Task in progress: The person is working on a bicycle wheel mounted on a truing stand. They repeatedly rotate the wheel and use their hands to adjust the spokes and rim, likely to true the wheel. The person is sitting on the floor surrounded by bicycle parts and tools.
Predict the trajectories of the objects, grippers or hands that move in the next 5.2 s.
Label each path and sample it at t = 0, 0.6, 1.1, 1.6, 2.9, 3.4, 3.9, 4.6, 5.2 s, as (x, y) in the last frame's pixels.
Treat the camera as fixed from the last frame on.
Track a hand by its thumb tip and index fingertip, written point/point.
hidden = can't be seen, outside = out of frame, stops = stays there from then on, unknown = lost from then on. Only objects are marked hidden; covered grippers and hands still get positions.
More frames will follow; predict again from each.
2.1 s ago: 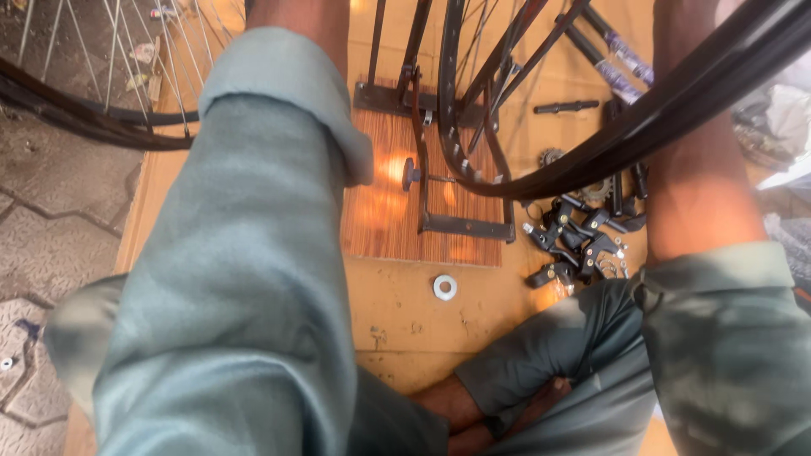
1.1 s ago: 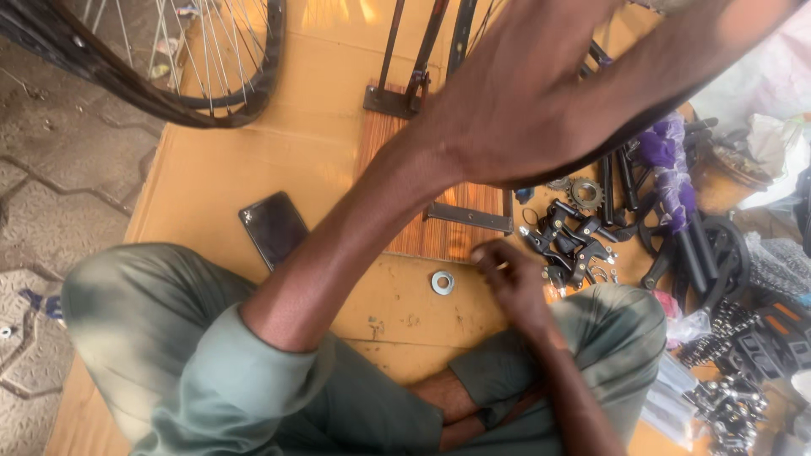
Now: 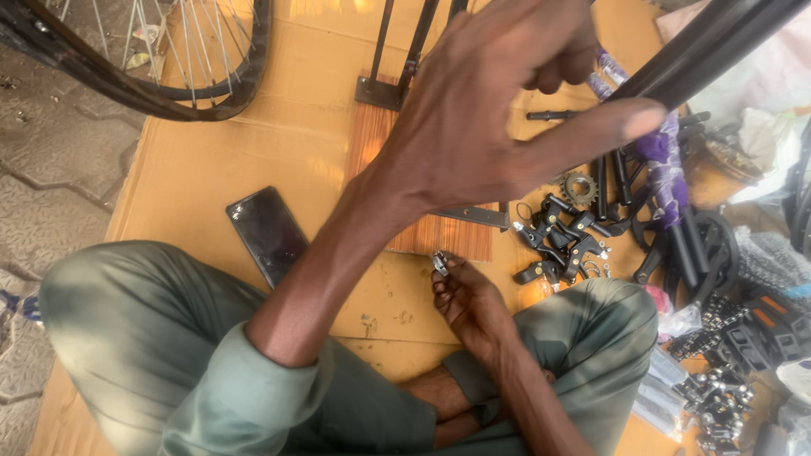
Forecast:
black spoked bicycle wheel: (621, 76) (611, 70) (606, 68) (609, 72) (592, 72) (596, 74) (600, 74) (581, 75) (542, 74)
round silver spoke wrench: (440, 265) (451, 255) (473, 233) (449, 259) (449, 267) (448, 266) (444, 266) (484, 264) (499, 255)
left hand: (629, 131)/(571, 87) (592, 148)/(524, 153) (596, 139)/(522, 155) (680, 67)/outside (641, 50)/outside (678, 56)/(682, 29) (692, 58)/(699, 35) (657, 58)/(625, 93) (617, 33)/(603, 79)
right hand: (451, 264)/(441, 258) (459, 257)/(447, 253) (477, 240)/(461, 232) (462, 262)/(451, 260) (454, 269)/(447, 267) (453, 269)/(448, 267) (451, 267)/(445, 267) (465, 279)/(491, 251) (475, 273)/(512, 234)

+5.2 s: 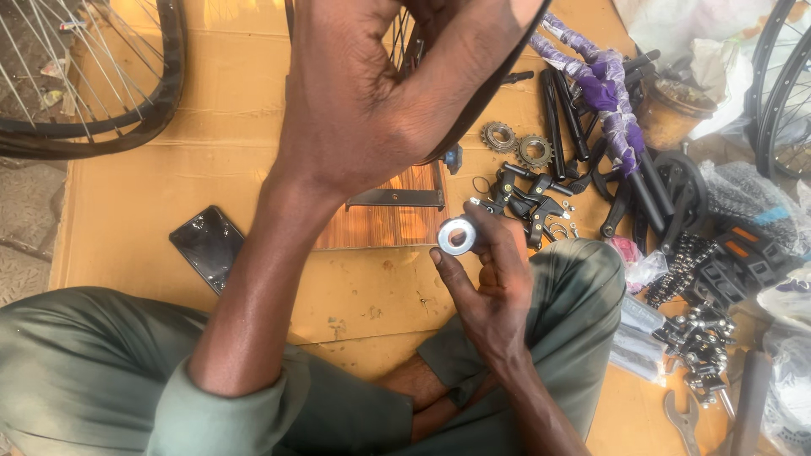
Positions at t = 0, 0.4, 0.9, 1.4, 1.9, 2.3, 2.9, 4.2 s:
black spoked bicycle wheel: (424, 57) (465, 3) (446, 21) (450, 2) outside outside outside outside
round silver spoke wrench: (456, 236) (469, 224) (478, 183) (492, 89) (515, 27) outside outside hidden
left hand: (485, 3)/(489, 52) (458, 65)/(415, 103) (405, 172)/(390, 159) (428, 147)/(405, 105) (425, 141)/(409, 116) (407, 174)/(389, 145) (416, 167)/(409, 167) (436, 131)/(423, 150)
right hand: (440, 257)/(468, 212) (447, 241)/(470, 200) (462, 205)/(483, 162) (461, 121)/(509, 55) (468, 62)/outside (483, 15)/outside outside outside

